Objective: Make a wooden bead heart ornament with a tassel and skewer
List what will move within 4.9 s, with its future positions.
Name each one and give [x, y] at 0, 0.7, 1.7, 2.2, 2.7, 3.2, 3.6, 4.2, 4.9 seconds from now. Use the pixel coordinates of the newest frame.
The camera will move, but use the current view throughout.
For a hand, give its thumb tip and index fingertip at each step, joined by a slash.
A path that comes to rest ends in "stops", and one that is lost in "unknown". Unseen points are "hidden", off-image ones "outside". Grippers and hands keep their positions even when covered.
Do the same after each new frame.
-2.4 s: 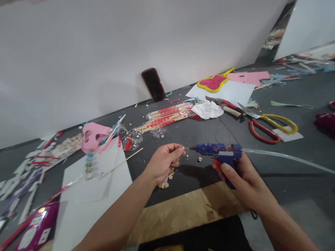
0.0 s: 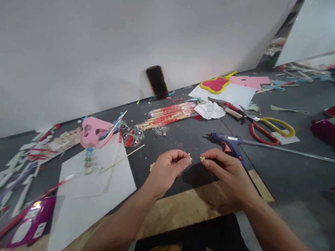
blue hot glue gun: [230, 144] [230, 144] [230, 144] [230, 144] [230, 144] [230, 144] [231, 143] [232, 146] [223, 159]
small wooden bead cluster: [203, 159] [190, 172] [187, 177] [186, 178] [194, 168] [200, 159] stops
tiny wooden bead: [191, 159] [186, 170] [186, 174] [186, 175] hidden hidden hidden hidden hidden
left hand: [192, 158]/[190, 161] [183, 169]/[184, 171] [184, 172]/[186, 178] [186, 172]/[187, 182] [178, 158]/[183, 155] [189, 153]/[190, 156] [187, 153]/[188, 157] [185, 151]/[182, 153] [185, 149]/[182, 152]
right hand: [204, 160]/[200, 158] [191, 172]/[187, 169] [190, 176]/[186, 172] [189, 177]/[185, 174] [199, 168]/[194, 166] [235, 157]/[235, 154] [230, 152]/[239, 157] [226, 156]/[220, 152] [221, 170]/[216, 174]

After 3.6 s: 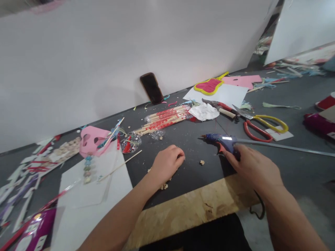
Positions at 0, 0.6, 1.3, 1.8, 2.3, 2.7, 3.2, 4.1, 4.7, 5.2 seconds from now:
blue hot glue gun: [226, 143] [225, 145] [215, 160] [215, 160] [229, 140] [230, 143] stops
small wooden bead cluster: [202, 162] [202, 162] [202, 162] [202, 162] [202, 162] [202, 162] [193, 166] [183, 172] [177, 177] [177, 179]
tiny wooden bead: [179, 156] [178, 154] [177, 154] [177, 155] [176, 157] [179, 164] [177, 167] [182, 173] [179, 175] hidden
left hand: [183, 156]/[184, 159] [179, 154]/[177, 156] [178, 152]/[177, 155] [178, 152]/[176, 155] [178, 155]/[176, 159] [180, 162]/[179, 165] [179, 165]/[178, 168] [183, 171]/[183, 173] [181, 172]/[180, 177] [179, 174]/[181, 176]
right hand: [225, 151]/[234, 156] [218, 156]/[214, 152] [213, 170]/[210, 175] [213, 172]/[210, 174] [229, 144]/[242, 155] [199, 157]/[193, 152] [201, 167]/[197, 164] [192, 172]/[186, 169] [187, 177]/[181, 174] [187, 177]/[183, 174]

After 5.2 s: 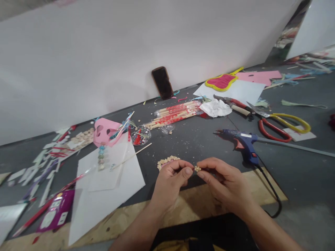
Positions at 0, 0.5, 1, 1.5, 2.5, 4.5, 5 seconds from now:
blue hot glue gun: [244, 141] [244, 141] [244, 141] [244, 141] [244, 141] [248, 155] [227, 179]
small wooden bead cluster: [197, 169] [193, 178] [201, 175] [203, 176] [205, 177] hidden [162, 192]
left hand: [192, 167]/[193, 170] [194, 173]/[194, 175] [179, 186]/[181, 186] [136, 193]/[136, 198] [153, 189]/[159, 180] unknown
right hand: [200, 171]/[196, 167] [197, 177]/[192, 174] [212, 172]/[210, 168] unknown

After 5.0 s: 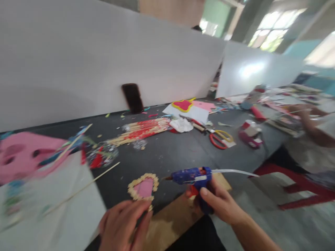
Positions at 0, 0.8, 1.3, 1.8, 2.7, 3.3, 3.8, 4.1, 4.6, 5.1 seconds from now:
blue hot glue gun: [198, 180] [187, 192] [189, 190] [191, 177] stops
left hand: [149, 214]/[151, 206] [140, 210]/[144, 202] [142, 209]/[145, 204] [142, 209]/[144, 205] [148, 204]/[149, 200] stops
right hand: [201, 189]/[192, 181] [188, 201]/[185, 188] [189, 198]/[185, 189] [191, 180]/[188, 186] [191, 179]/[187, 183] stops

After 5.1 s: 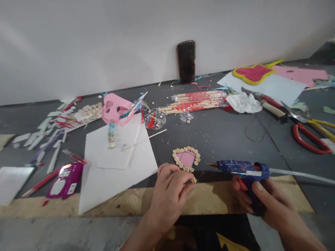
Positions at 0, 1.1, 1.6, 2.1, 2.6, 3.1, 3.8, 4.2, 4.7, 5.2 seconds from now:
blue hot glue gun: [249, 174] [240, 188] [239, 186] [249, 163] [257, 144] stops
small wooden bead cluster: [194, 181] [192, 181] [190, 181] [189, 187] [204, 201] [216, 191] [201, 173] [202, 172] [196, 168] [195, 168]
left hand: [190, 179]/[193, 176] [191, 182]/[192, 178] [189, 182]/[189, 178] [187, 188]/[186, 182] [207, 204]/[198, 169] [203, 198]/[197, 172] [173, 179]/[180, 177] [171, 178]/[175, 183] [173, 166]/[174, 147] [180, 169]/[178, 145]
right hand: [250, 179]/[242, 177] [242, 198]/[234, 192] [241, 197]/[233, 196] unknown

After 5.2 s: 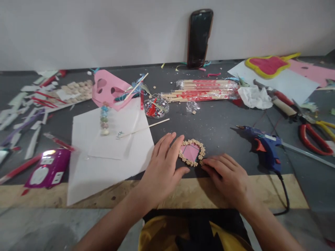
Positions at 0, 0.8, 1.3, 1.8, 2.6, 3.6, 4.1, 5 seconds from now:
blue hot glue gun: [265, 142] [265, 142] [265, 142] [265, 142] [265, 142] [273, 141] [263, 151] [242, 170]
left hand: [184, 164]/[185, 137] [194, 163]/[193, 135] [196, 163]/[195, 137] [195, 163]/[199, 140] [196, 160]/[199, 141] [197, 165]/[201, 139] [188, 178]/[198, 175] [194, 192]/[202, 175]
right hand: [206, 164]/[201, 163] [206, 165]/[201, 165] [204, 163]/[202, 167] [204, 163]/[202, 162] [204, 163]/[202, 162] [267, 152]/[270, 147] unknown

